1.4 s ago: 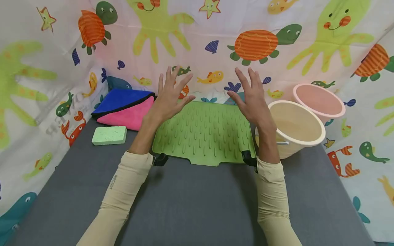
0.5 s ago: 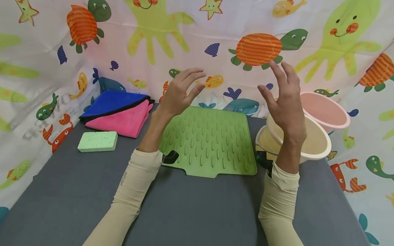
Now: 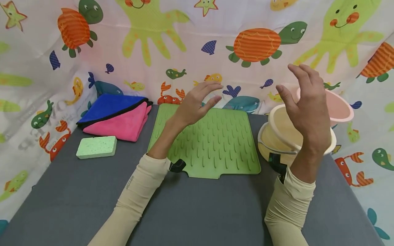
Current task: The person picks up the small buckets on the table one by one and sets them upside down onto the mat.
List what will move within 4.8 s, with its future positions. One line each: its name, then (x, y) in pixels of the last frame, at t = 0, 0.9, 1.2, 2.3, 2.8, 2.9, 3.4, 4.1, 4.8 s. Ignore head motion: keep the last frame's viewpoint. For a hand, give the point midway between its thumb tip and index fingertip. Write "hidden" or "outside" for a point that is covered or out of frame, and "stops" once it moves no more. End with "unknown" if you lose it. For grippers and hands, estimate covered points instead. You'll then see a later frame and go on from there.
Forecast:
cream plastic bucket: (292, 135) (292, 135) (291, 136) (289, 132) (277, 101) (270, 103) (260, 91) (242, 64) (237, 44)
left hand: (222, 94) (257, 141) (259, 152) (260, 149) (251, 122) (247, 116) (240, 107) (217, 86) (200, 67)
right hand: (283, 77) (275, 125) (272, 126) (272, 118) (268, 88) (268, 84) (273, 79) (280, 77) (254, 81)

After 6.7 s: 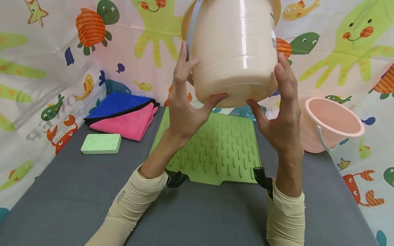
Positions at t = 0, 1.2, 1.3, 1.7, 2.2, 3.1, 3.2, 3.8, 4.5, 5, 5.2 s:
cream plastic bucket: (233, 49) (243, 65) (242, 66) (241, 67) (229, 79) (225, 85) (224, 85) (216, 88) (206, 91) (199, 97) (195, 101)
left hand: (215, 79) (218, 88) (217, 90) (216, 85) (204, 72) (205, 87) (205, 86) (205, 87) (198, 89) (193, 91) (190, 94)
right hand: (258, 87) (270, 86) (270, 87) (268, 88) (260, 88) (250, 88) (249, 89) (238, 92) (225, 96) (217, 98) (213, 100)

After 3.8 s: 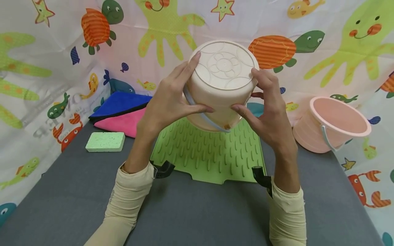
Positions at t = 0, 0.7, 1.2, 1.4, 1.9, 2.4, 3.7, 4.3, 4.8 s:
cream plastic bucket: (220, 86) (209, 90) (202, 96) (198, 100) (192, 109) (192, 114) (188, 117) stops
left hand: (208, 85) (202, 87) (196, 90) (193, 93) (188, 100) (187, 106) stops
right hand: (242, 91) (229, 95) (220, 97) (216, 99) (208, 106) (205, 111) (202, 115) (206, 113) (213, 109)

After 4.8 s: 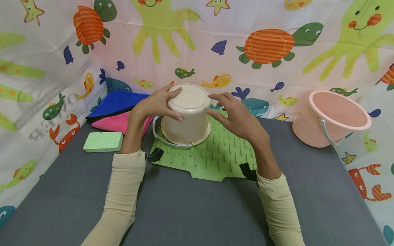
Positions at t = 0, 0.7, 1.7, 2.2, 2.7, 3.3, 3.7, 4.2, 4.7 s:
pink plastic bucket: (330, 119) (330, 119) (330, 119) (330, 119) (330, 120) (317, 126) (306, 131) (306, 131) (299, 133)
right hand: (210, 106) (259, 89) (335, 97) (324, 110) (318, 116) (303, 127) (295, 132) (294, 140) (300, 124)

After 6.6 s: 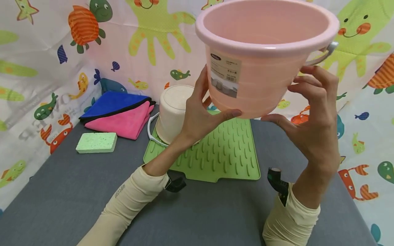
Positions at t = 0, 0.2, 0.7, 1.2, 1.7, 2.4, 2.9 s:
pink plastic bucket: (260, 58) (256, 61) (268, 57) (272, 52) (266, 57) (248, 98) (234, 128)
left hand: (226, 88) (222, 89) (230, 95) (228, 87) (226, 89) (227, 92) (231, 111)

